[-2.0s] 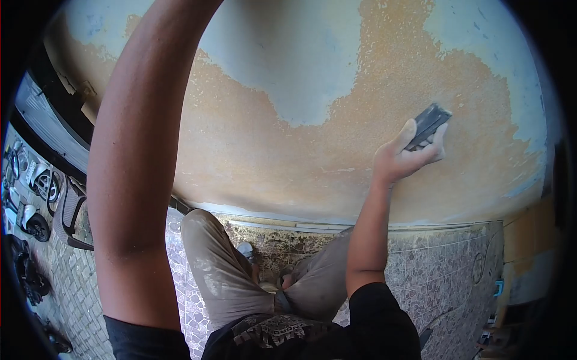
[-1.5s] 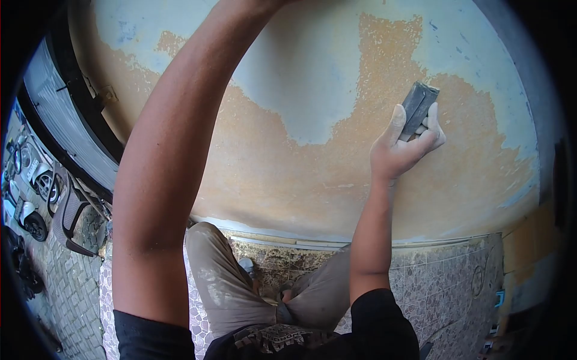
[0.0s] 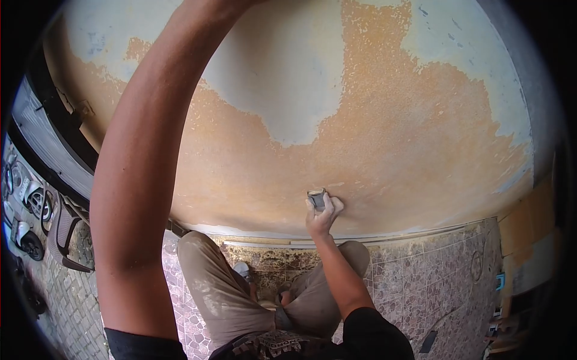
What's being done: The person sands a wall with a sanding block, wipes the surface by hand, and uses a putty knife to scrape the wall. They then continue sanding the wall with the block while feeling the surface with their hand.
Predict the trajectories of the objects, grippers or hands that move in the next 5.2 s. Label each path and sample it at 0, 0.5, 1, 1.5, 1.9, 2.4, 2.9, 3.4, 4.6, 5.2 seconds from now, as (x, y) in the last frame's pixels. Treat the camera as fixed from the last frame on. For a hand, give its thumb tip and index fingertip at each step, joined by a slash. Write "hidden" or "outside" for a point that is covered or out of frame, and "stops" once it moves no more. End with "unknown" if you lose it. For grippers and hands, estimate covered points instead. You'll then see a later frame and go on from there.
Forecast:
gray sandpaper-wrapped sanding block: hidden (325, 195) (317, 201) (316, 197) (317, 197) (292, 198) (294, 191) (314, 186) (333, 190) (309, 185)

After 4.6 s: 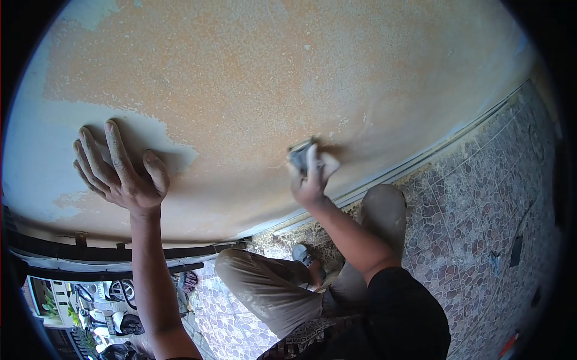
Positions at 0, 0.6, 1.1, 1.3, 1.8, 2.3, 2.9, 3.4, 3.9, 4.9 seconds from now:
gray sandpaper-wrapped sanding block: (302, 156) (266, 170) (282, 157) (321, 144) (285, 167) (261, 189) (303, 148) (355, 121) (331, 142) (360, 141)
right hand: (296, 161)/(317, 144) (274, 173)/(284, 156) (283, 165)/(292, 149) (303, 153)/(329, 135) (280, 170)/(298, 155) (269, 187)/(270, 177) (290, 158)/(315, 141) (330, 133)/(363, 119) (318, 148)/(344, 133) (342, 142)/(369, 137)

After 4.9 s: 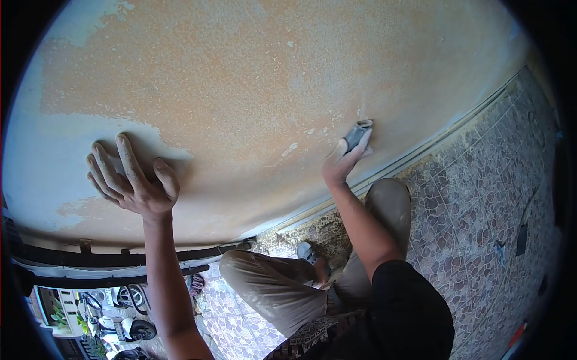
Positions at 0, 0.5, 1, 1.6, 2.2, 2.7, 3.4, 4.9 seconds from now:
gray sandpaper-wrapped sanding block: (357, 135) (369, 130) (373, 149) (342, 150) (392, 117) (349, 133) (379, 129) (396, 134)
left hand: (155, 160)/(119, 133) (167, 163)/(129, 138) (235, 182)/(180, 163) (257, 186)/(193, 173) (256, 188)/(189, 176) (265, 186)/(197, 176) unknown
right hand: (339, 137)/(366, 130) (352, 133)/(377, 124) (362, 145)/(373, 146) (339, 150)/(353, 145) (372, 123)/(391, 121) (339, 138)/(367, 124) (383, 135)/(382, 128) (388, 128)/(393, 128)

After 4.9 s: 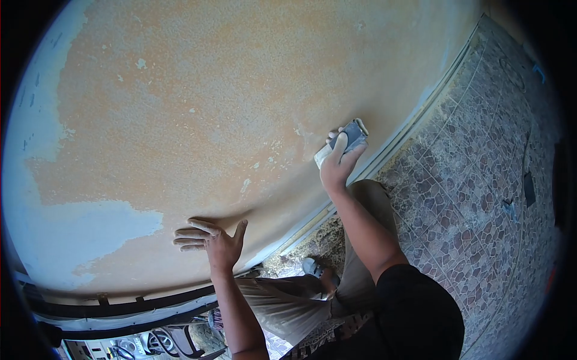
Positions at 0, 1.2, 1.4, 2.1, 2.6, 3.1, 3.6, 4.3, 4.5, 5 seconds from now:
gray sandpaper-wrapped sanding block: (348, 138) (329, 131) (324, 139) (320, 129) (317, 146) (315, 148) (323, 125) (316, 146) (323, 131) (313, 149)
right hand: (338, 135)/(344, 132) (319, 134)/(346, 117) (315, 142)/(341, 125) (312, 137)/(338, 115) (310, 148)/(331, 125) (306, 148)/(334, 126) (311, 134)/(338, 112) (305, 150)/(328, 129) (310, 139)/(334, 119) (306, 149)/(331, 129)

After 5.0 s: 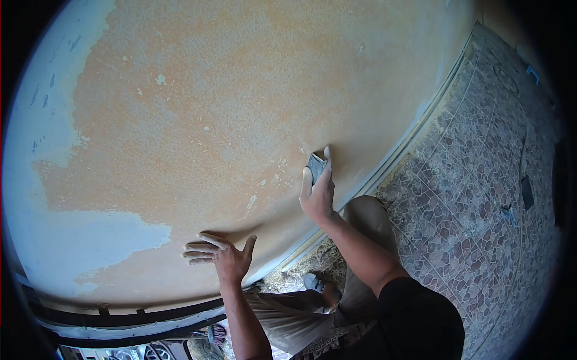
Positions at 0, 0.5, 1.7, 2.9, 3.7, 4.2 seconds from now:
gray sandpaper-wrapped sanding block: (316, 166) (326, 146) (326, 145) (323, 146) (315, 170) (322, 154)
right hand: (309, 166)/(333, 147) (312, 154)/(335, 135) (314, 152)/(336, 130) (312, 159)/(334, 138) (309, 167)/(331, 146) (309, 162)/(332, 142)

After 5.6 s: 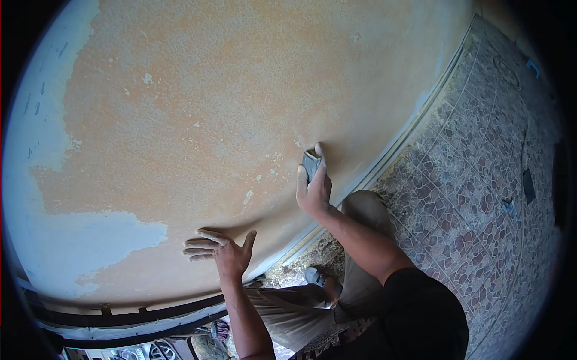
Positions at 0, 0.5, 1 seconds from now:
gray sandpaper-wrapped sanding block: (311, 165) (318, 145) (310, 168)
right hand: (301, 166)/(322, 146) (306, 153)/(328, 132) (301, 169)/(323, 148)

